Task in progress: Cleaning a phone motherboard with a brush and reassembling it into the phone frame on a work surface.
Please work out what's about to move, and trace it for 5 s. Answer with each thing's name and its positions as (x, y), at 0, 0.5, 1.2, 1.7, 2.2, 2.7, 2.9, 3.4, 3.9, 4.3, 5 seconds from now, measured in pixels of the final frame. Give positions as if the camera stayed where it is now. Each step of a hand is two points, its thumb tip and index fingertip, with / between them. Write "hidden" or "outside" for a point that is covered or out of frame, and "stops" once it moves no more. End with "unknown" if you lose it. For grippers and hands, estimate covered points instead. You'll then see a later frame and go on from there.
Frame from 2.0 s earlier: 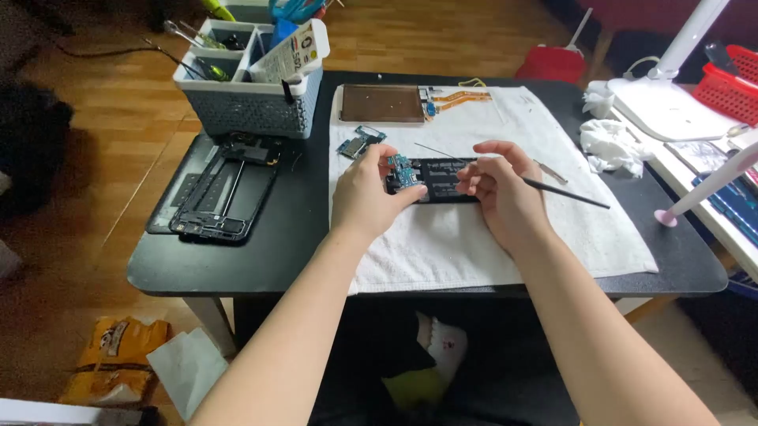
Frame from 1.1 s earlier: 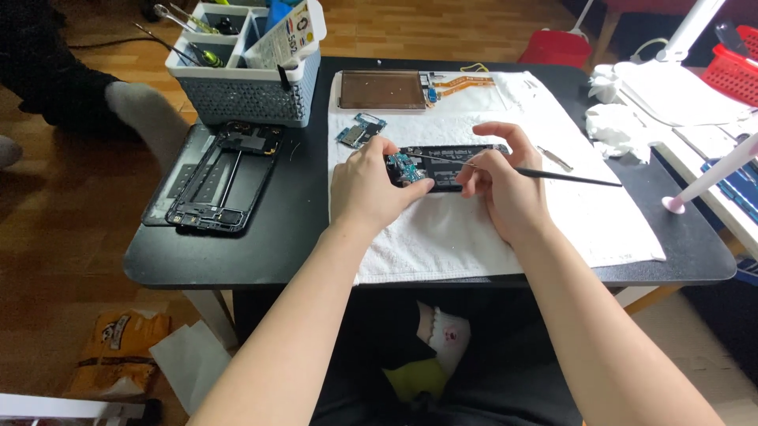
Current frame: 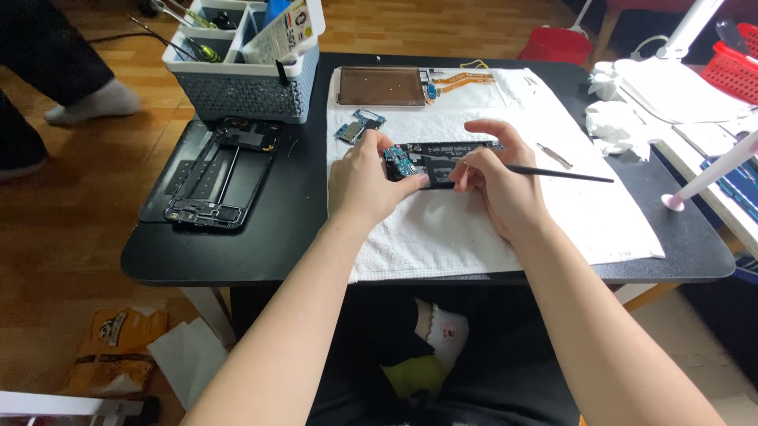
small blue circuit board: (399, 161) (400, 162) (401, 162) (399, 162) (400, 161) (400, 161) (399, 161) (400, 162) (399, 161) (390, 147) (391, 149)
thin black-handled pick tool: (516, 169) (517, 170) (519, 169) (518, 169) (518, 168) (520, 168) (519, 169) (516, 170) (521, 171) (524, 166) (510, 151)
left hand: (422, 184)/(388, 151) (423, 182)/(388, 150) (421, 183)/(388, 151) (422, 183)/(389, 150) (424, 183)/(389, 151) (425, 182)/(388, 151) (426, 182)/(388, 150) (423, 184)/(389, 150) (423, 183)/(389, 149) (405, 169)/(384, 126) (403, 171)/(381, 128)
right hand: (469, 158)/(464, 127) (471, 159)/(462, 129) (471, 158)/(459, 131) (472, 156)/(459, 130) (468, 157)/(454, 137) (474, 156)/(459, 139) (470, 157)/(456, 141) (468, 155)/(454, 144) (470, 159)/(456, 145) (474, 154)/(468, 142) (466, 154)/(455, 149)

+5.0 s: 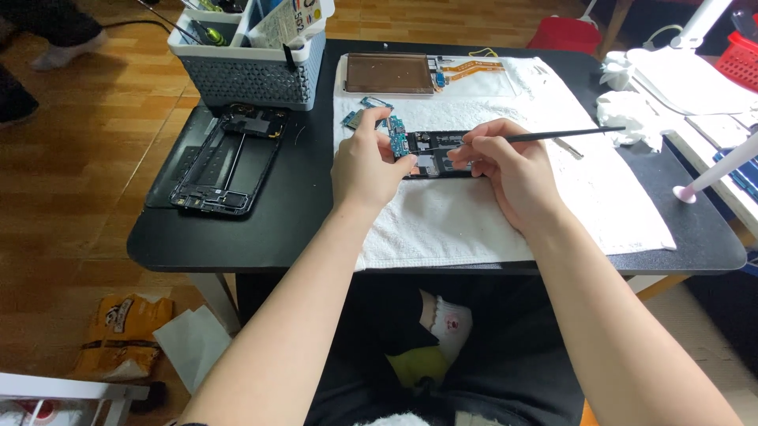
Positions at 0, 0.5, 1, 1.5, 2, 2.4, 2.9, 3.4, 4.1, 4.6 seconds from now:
small blue circuit board: (398, 136) (397, 136) (398, 134) (398, 133) (398, 132) (399, 133) (396, 133) (366, 120) (364, 126) (363, 129)
thin black-handled pick tool: (521, 138) (522, 140) (518, 139) (517, 139) (518, 139) (517, 140) (528, 137) (504, 160) (454, 186) (490, 195)
left hand: (410, 159)/(388, 115) (410, 160)/(387, 115) (405, 161)/(389, 112) (405, 162)/(389, 110) (406, 160)/(390, 109) (405, 161)/(390, 110) (401, 159)/(388, 110) (357, 95)/(382, 98) (347, 98)/(376, 96) (357, 103)/(374, 95)
right hand: (475, 142)/(464, 137) (472, 143)/(462, 141) (470, 144)/(462, 141) (469, 143)/(463, 142) (471, 141)/(463, 139) (470, 142)/(462, 140) (485, 137)/(475, 134) (469, 130)/(463, 114) (416, 168)/(408, 158) (440, 163)/(427, 161)

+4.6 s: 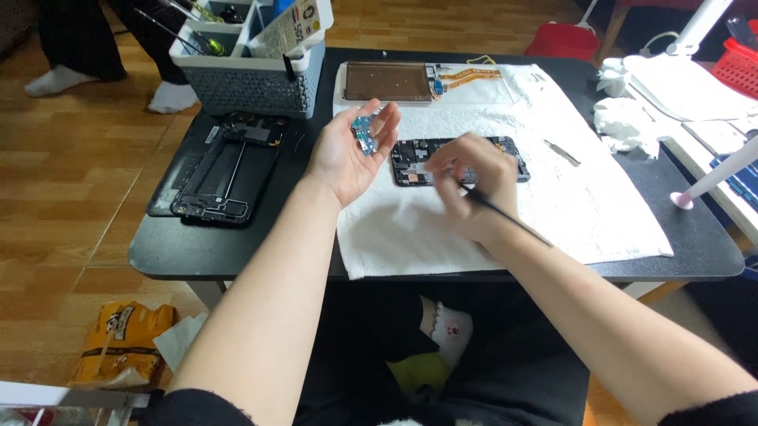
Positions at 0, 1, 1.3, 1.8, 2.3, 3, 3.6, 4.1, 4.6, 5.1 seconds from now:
small blue circuit board: (364, 135) (368, 132) (365, 133) (379, 130) (395, 126) (494, 109) (509, 145) (508, 149) (507, 153) (509, 155)
thin black-handled pick tool: (486, 202) (554, 155) stops
left hand: (357, 109)/(374, 101) (349, 100)/(381, 106) (348, 103)/(377, 110) (350, 95)/(382, 103) (394, 125)/(389, 101) (375, 108)/(374, 102) stops
right hand: (439, 169)/(426, 167) (406, 156)/(387, 120) (376, 157)/(360, 115) (375, 156)/(372, 109) (404, 154)/(403, 106) (496, 131)/(497, 94) (515, 156)/(504, 134) (503, 158)/(507, 133) (515, 146)/(506, 134) (515, 157)/(502, 140)

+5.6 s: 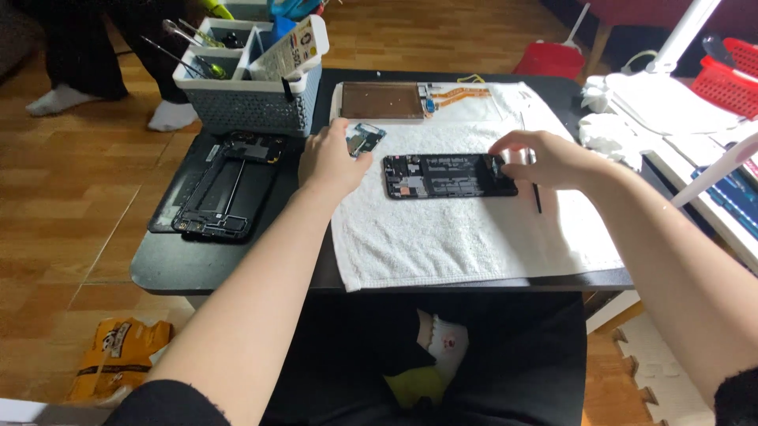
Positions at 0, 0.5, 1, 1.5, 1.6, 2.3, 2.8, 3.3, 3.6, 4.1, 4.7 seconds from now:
phone motherboard with metal shields: (365, 140) (357, 134) (380, 125) (376, 128) (381, 131) (378, 137) (360, 139) (354, 140) stops
pink and white toothbrush: (722, 166) (722, 166) (730, 150) (718, 139) (716, 140) (712, 144) (562, 78) (427, 109) (415, 150) (388, 178) (378, 175)
left hand: (371, 157)/(349, 127) (360, 138)/(338, 124) (377, 141)/(368, 119) (373, 143)/(364, 134) (373, 143)/(364, 135) (362, 126)/(364, 127) (338, 121)/(365, 131) (315, 116)/(356, 122) (318, 117)/(352, 119) (319, 123)/(351, 125) (310, 126)/(349, 127)
right hand: (506, 172)/(492, 151) (591, 140)/(579, 126) (676, 196)/(687, 186) (669, 184)/(670, 179) (670, 183)/(671, 178) (671, 179)/(672, 176) (555, 127)/(599, 91) (447, 168)/(422, 136) (426, 184)/(417, 187) (405, 203)/(381, 188) (397, 200)/(380, 179)

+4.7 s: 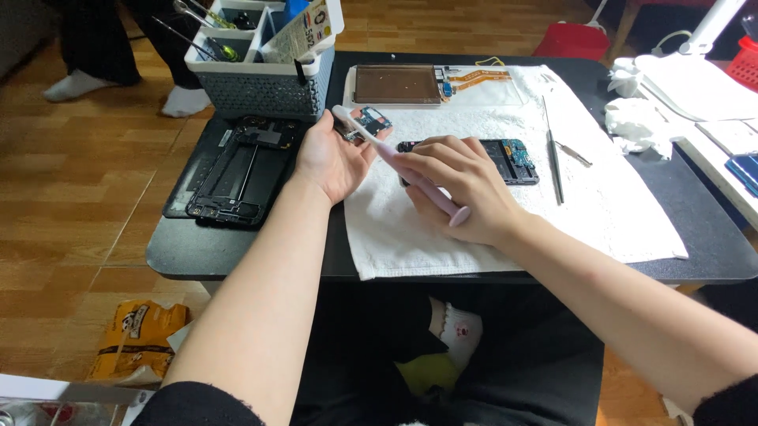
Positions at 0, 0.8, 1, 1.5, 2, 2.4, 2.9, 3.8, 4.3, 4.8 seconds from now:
pink and white toothbrush: (397, 160) (396, 159) (390, 171) (406, 169) (416, 157) (409, 161) (409, 156) (436, 154) (511, 90) (461, 118)
left hand: (323, 110)/(362, 112) (293, 112)/(348, 112) (292, 118)/(341, 117) (287, 115)/(336, 116) (282, 114)/(338, 111) (284, 107)/(338, 108) (290, 92)/(347, 109) (294, 105)/(344, 112) (331, 99)/(348, 105) (298, 108)/(350, 104)
right hand: (412, 187)/(395, 165) (416, 184)/(397, 167) (408, 196)/(391, 180) (423, 189)/(398, 175) (435, 177)/(412, 166) (427, 181)/(406, 170) (426, 178)/(405, 159) (455, 165)/(434, 160) (510, 117)/(514, 98) (469, 152)/(468, 124)

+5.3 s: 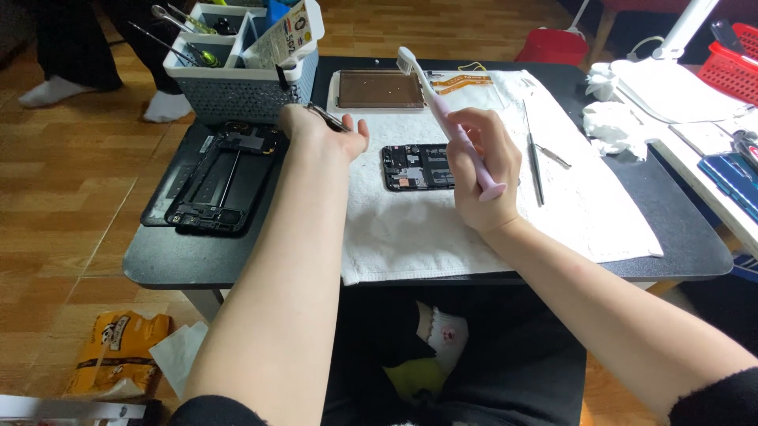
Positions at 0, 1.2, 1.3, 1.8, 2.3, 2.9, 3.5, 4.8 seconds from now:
phone motherboard with metal shields: (329, 118) (333, 137) (330, 137) (310, 144) (313, 143) (318, 139) stops
pink and white toothbrush: (448, 120) (376, 164) (379, 158) (381, 174) (369, 194) (377, 190) (395, 184) (400, 162)
left hand: (283, 109)/(313, 123) (324, 131)/(333, 104) (321, 132)/(328, 104) (278, 120)/(311, 113) (262, 128)/(312, 103) (258, 135)/(325, 104) (262, 130)/(332, 102) (256, 126)/(324, 92)
right hand: (455, 150)/(453, 120) (394, 189)/(379, 176) (401, 180)/(386, 173) (404, 197)/(389, 190) (397, 225)/(371, 208) (405, 219)/(377, 197) (419, 202)/(391, 193) (425, 185)/(396, 169)

